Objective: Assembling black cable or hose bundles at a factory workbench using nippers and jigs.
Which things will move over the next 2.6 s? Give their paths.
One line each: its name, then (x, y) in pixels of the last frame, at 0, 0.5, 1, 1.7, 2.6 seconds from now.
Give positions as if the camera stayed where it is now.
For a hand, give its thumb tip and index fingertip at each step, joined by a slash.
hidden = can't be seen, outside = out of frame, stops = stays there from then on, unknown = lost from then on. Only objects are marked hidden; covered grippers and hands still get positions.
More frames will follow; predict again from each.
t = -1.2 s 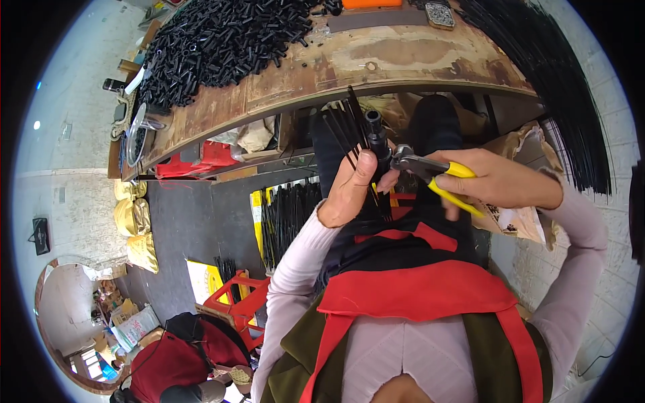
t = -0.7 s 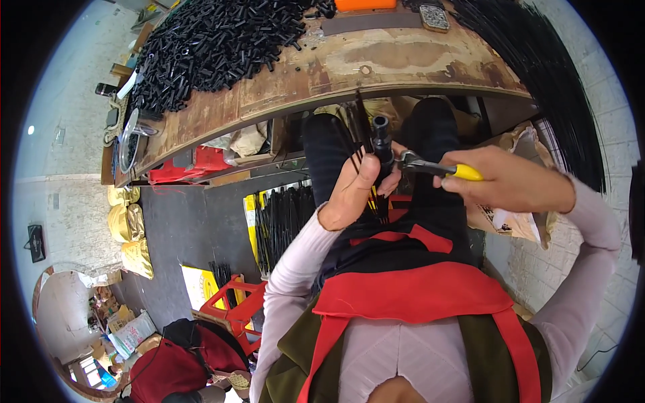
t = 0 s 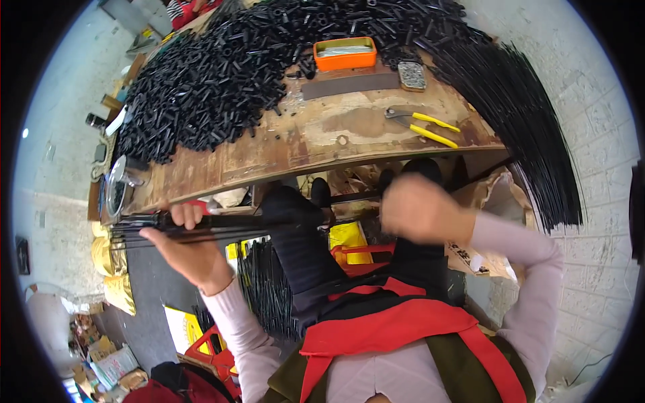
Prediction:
bundle of thin black rods with plastic hub: (207, 228) (449, 203) (369, 227) (362, 242) (379, 239)
thin silver wire: hidden hidden hidden (341, 209) (360, 208)
left hand: (141, 231)/(166, 196) (331, 199)/(355, 188) (356, 223)/(360, 209) (365, 227)/(353, 226) (376, 232)/(374, 225)
right hand: (396, 224)/(389, 209) (518, 219)/(526, 192) (367, 233)/(363, 211) (363, 225)/(377, 216) (388, 226)/(398, 212)

